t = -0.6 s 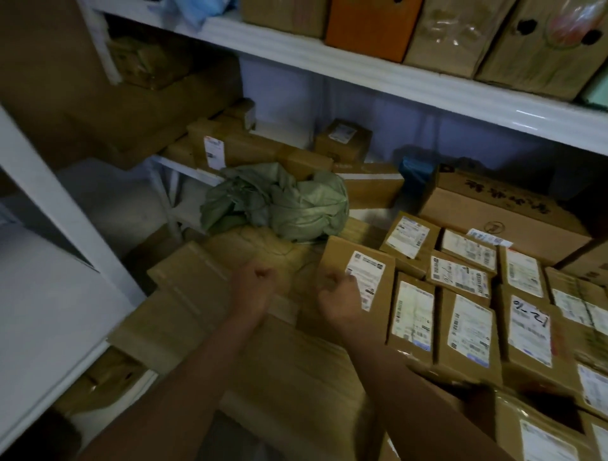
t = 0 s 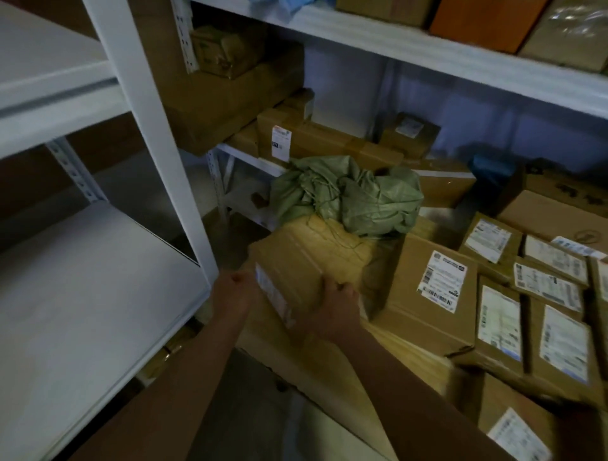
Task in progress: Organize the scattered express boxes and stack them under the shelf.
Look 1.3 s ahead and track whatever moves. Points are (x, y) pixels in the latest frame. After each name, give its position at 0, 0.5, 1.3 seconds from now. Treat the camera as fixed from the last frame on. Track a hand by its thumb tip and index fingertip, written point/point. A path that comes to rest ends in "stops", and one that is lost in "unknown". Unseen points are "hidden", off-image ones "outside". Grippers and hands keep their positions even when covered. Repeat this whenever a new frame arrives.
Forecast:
brown cardboard box with white shipping label: (288, 278) (340, 346) (436, 375)
left hand: (246, 274)/(249, 282) (315, 292)/(293, 302) (391, 345)/(357, 326)
right hand: (293, 316)/(327, 274) (383, 341)/(373, 349) (501, 374)/(495, 365)

